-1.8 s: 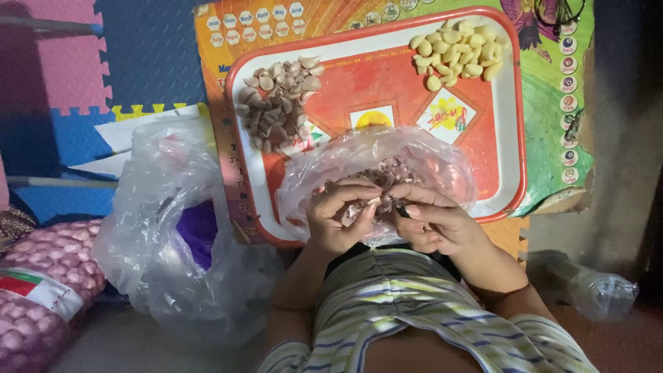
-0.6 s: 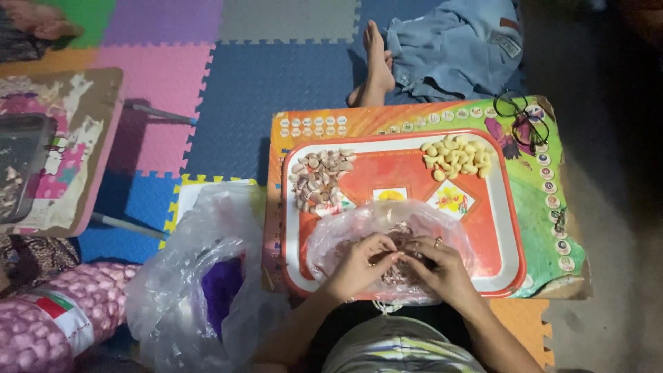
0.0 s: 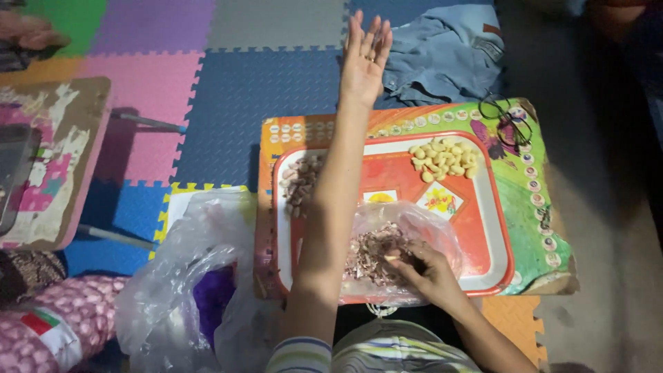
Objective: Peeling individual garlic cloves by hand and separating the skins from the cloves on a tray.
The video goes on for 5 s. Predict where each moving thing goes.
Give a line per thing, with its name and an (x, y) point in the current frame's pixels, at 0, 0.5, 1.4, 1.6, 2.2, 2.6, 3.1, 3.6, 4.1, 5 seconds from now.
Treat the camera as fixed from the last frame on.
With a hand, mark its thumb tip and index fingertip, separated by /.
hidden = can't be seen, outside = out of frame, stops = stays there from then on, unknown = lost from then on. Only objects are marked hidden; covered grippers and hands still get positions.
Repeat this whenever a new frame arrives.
garlic clove: (394, 254) (393, 252) (358, 247) (357, 250) (365, 257) (368, 258) (371, 259) (378, 265) (374, 261) (365, 256)
left hand: (351, 31)/(361, 14) (350, 60)/(368, 38) (350, 249)/(351, 242) (352, 249)/(356, 241) (360, 258)/(364, 251) (365, 259)/(366, 254) (367, 259)/(368, 252) (373, 264)/(376, 255) (372, 262)/(373, 252) (358, 254)/(360, 250)
right hand: (395, 267)/(391, 257) (396, 265)/(392, 253) (378, 266)/(378, 256) (386, 262)/(377, 245) (387, 272)/(374, 255) (388, 270)/(374, 255) (393, 269)/(378, 256) (407, 271)/(390, 257) (402, 275)/(384, 262) (394, 269)/(380, 245)

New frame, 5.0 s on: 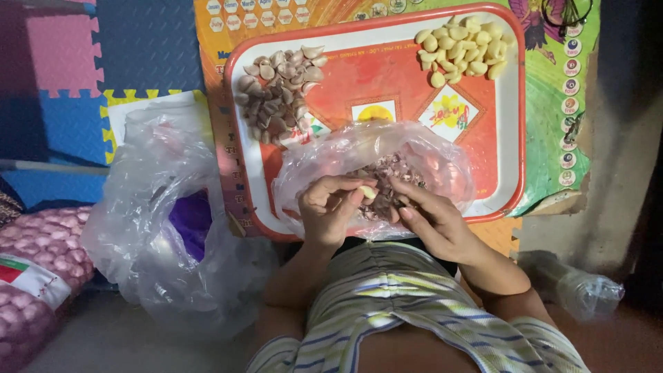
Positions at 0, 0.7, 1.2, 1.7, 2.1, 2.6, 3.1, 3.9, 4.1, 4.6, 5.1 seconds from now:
small dark knife: (399, 202) (397, 207) (397, 208) (397, 209) (397, 207) (417, 192) hidden hidden hidden hidden hidden
left hand: (359, 191)/(360, 184) (369, 200)/(367, 191) (368, 198)/(368, 189) (367, 199)/(368, 190) (376, 201)/(372, 187) (381, 198)/(373, 182) (414, 97)/(426, 89) (367, 151)/(383, 126) outside outside outside/(364, 366)
right hand: (406, 212)/(390, 182) (402, 212)/(387, 196) (403, 216)/(385, 195) (408, 215)/(389, 198) (405, 211)/(388, 194) (424, 201)/(410, 181) (396, 200)/(387, 187) (386, 200)/(389, 181) (395, 200)/(380, 171) (370, 205)/(361, 180) (360, 203)/(353, 178)

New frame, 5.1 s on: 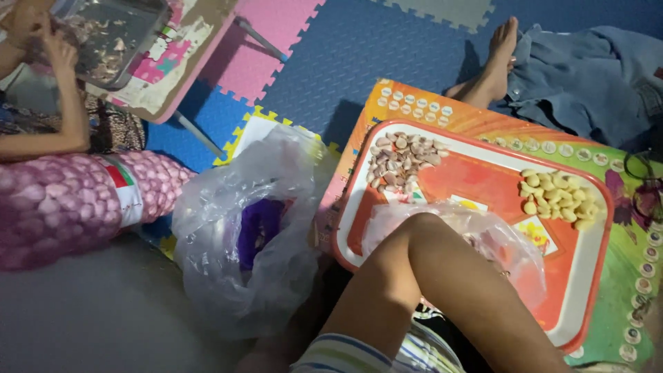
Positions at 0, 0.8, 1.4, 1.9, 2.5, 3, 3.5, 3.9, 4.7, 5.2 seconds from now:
garlic clove: hidden hidden hidden hidden hidden hidden (448, 228) (461, 242) (456, 244) (461, 229)
left hand: (404, 305)/(452, 308) (401, 173)/(405, 163) (388, 168)/(390, 166) (393, 151)/(396, 147) (405, 173)/(409, 161) (413, 166)/(416, 170) (441, 239)/(453, 212) (453, 250)/(461, 234) (451, 250)/(461, 233) (456, 240)/(465, 221)
right hand: (422, 246)/(422, 225) (453, 264)/(462, 246) (462, 255)/(468, 224) (459, 253)/(462, 224) (457, 255)/(458, 229) (455, 258)/(457, 228) (477, 259)/(472, 229) (481, 267)/(472, 240) (468, 257)/(472, 248) (467, 244)/(469, 233)

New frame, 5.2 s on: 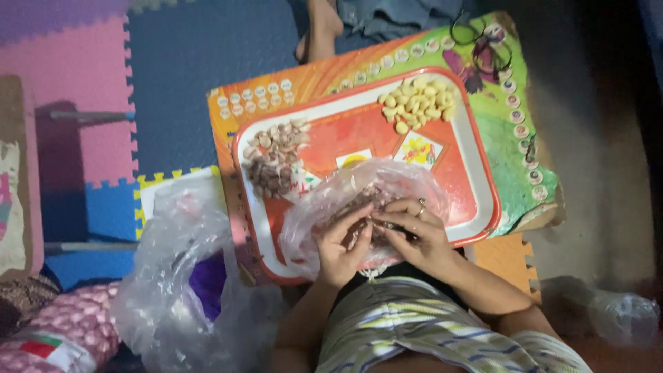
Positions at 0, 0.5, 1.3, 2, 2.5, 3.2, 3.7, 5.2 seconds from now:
garlic clove: (370, 217) (369, 222) (375, 216) (367, 224) (360, 227) (361, 230) (365, 234) (366, 232)
small dark knife: (385, 225) (384, 227) (392, 220) (390, 226) (372, 235) (375, 238) (383, 245) (383, 234)
left hand: (372, 229)/(370, 206) (364, 221)/(370, 213) (369, 228)/(367, 214) (367, 227)/(367, 220) (361, 230)/(358, 222) (361, 233)/(364, 233) (365, 234)/(359, 231) (361, 238)/(362, 228)
right hand: (382, 228)/(377, 218) (376, 228)/(373, 218) (381, 228)/(380, 216) (384, 229)/(377, 218) (383, 244)/(367, 222) (384, 244)/(367, 226) (394, 245)/(376, 233) (374, 237)/(374, 230)

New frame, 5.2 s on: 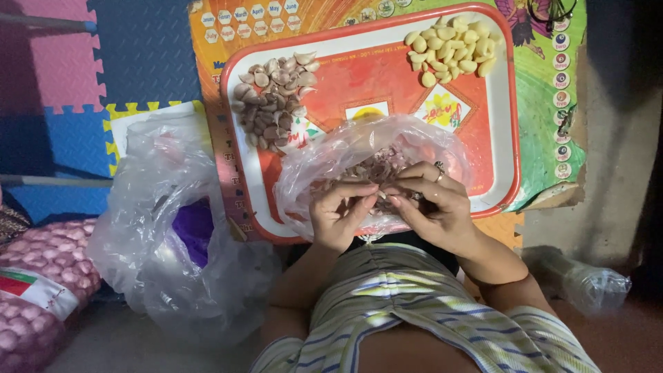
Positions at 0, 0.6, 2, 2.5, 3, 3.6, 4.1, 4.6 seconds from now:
small dark knife: (402, 197) (405, 198) (393, 210) stops
right hand: (391, 199)/(391, 191) (396, 192)/(390, 187) (409, 216)/(385, 197) (409, 217)/(387, 198) (408, 218)/(385, 197) (409, 215)/(390, 198) (406, 208)/(387, 192) (407, 214)/(387, 191)

